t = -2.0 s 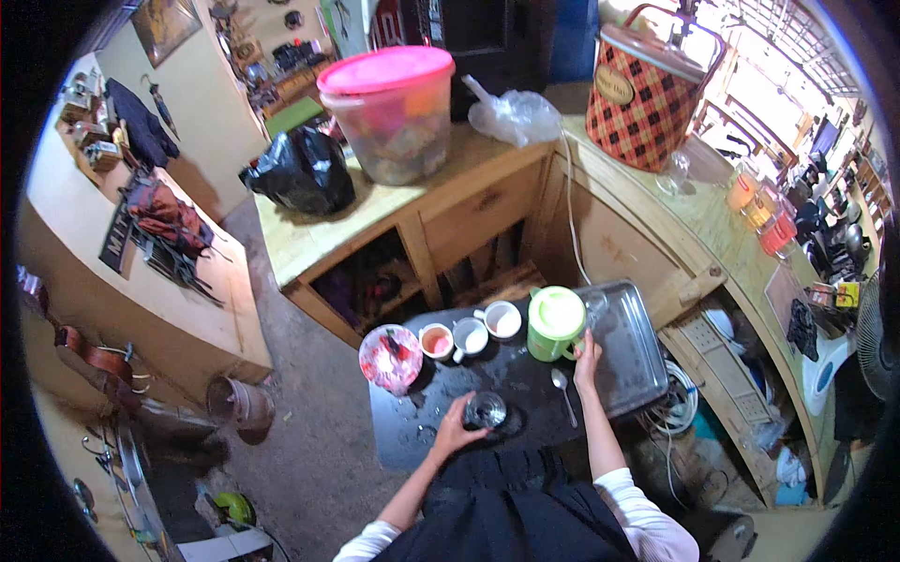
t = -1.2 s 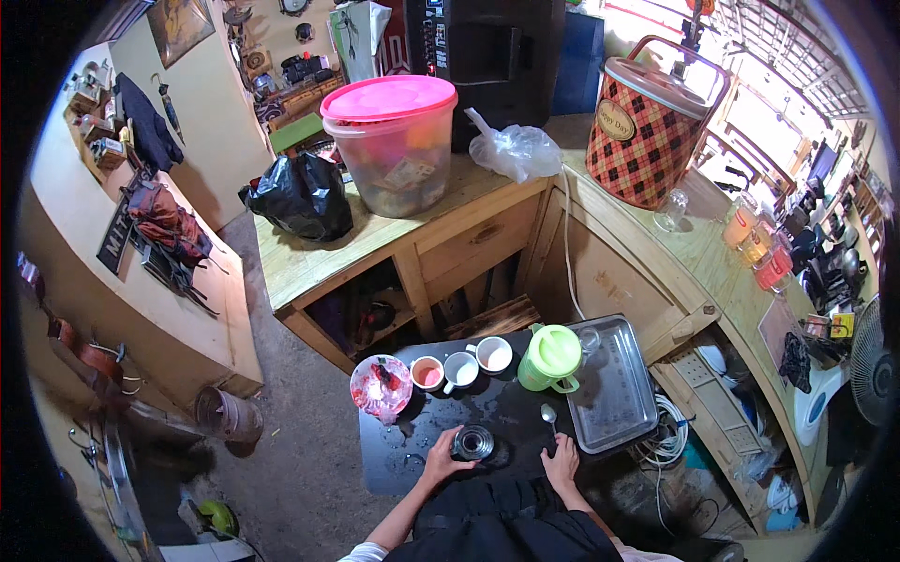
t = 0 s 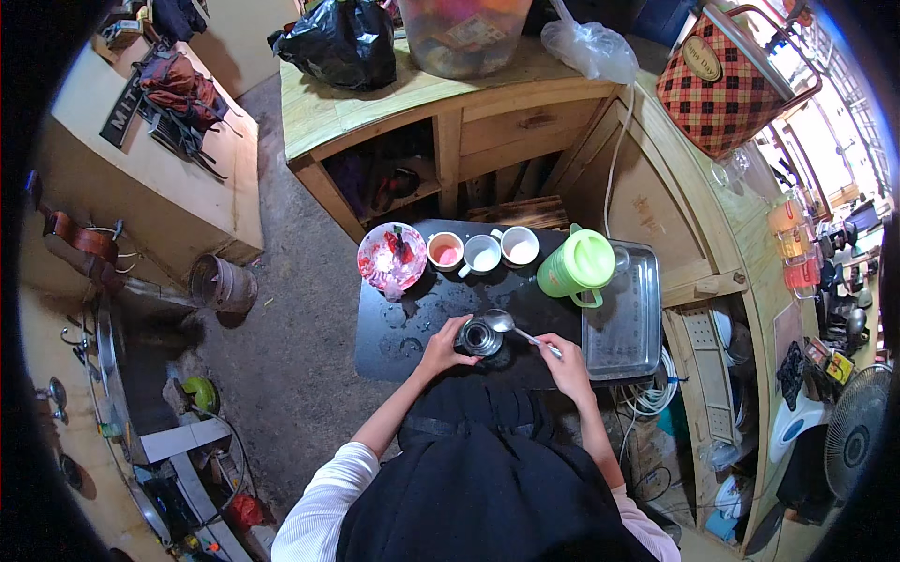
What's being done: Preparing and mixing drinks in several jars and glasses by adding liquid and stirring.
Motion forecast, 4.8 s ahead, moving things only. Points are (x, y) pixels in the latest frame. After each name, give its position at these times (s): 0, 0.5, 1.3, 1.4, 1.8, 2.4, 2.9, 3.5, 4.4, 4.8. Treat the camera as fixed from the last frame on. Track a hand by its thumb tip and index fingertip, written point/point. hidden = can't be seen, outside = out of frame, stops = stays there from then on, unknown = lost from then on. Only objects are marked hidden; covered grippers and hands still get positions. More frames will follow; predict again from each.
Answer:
metal spoon: (517, 332) (491, 337) stops
right hand: (546, 345)/(542, 343) (501, 340)/(505, 340) (498, 335)/(503, 336) stops

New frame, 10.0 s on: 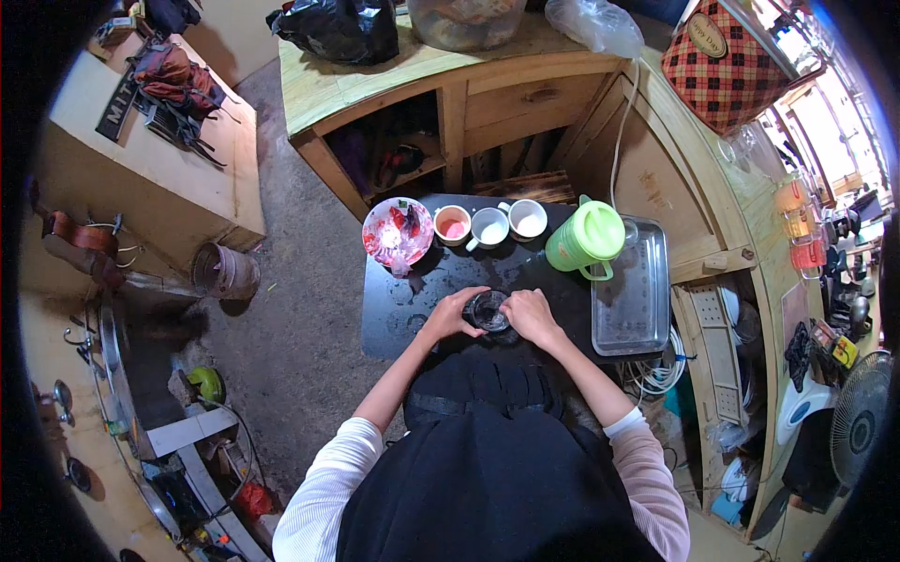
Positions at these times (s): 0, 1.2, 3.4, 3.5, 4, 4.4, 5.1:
left hand: (485, 332)/(490, 289) (469, 317)/(490, 290) (468, 310)/(490, 287) stops

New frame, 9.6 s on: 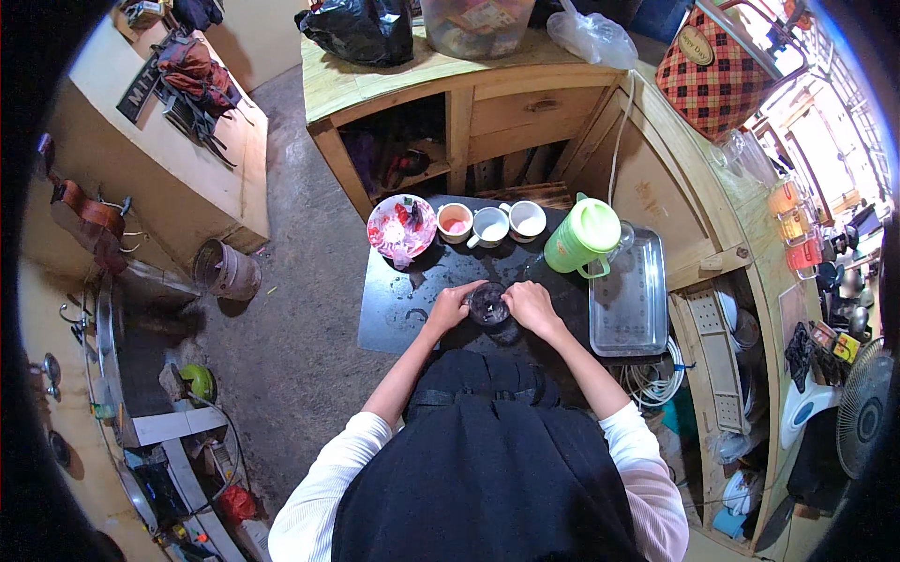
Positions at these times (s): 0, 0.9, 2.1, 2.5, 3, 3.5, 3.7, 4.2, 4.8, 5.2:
right hand: (505, 296)/(514, 300) (523, 296)/(527, 298) (503, 302)/(507, 303) (501, 296)/(509, 299) stops

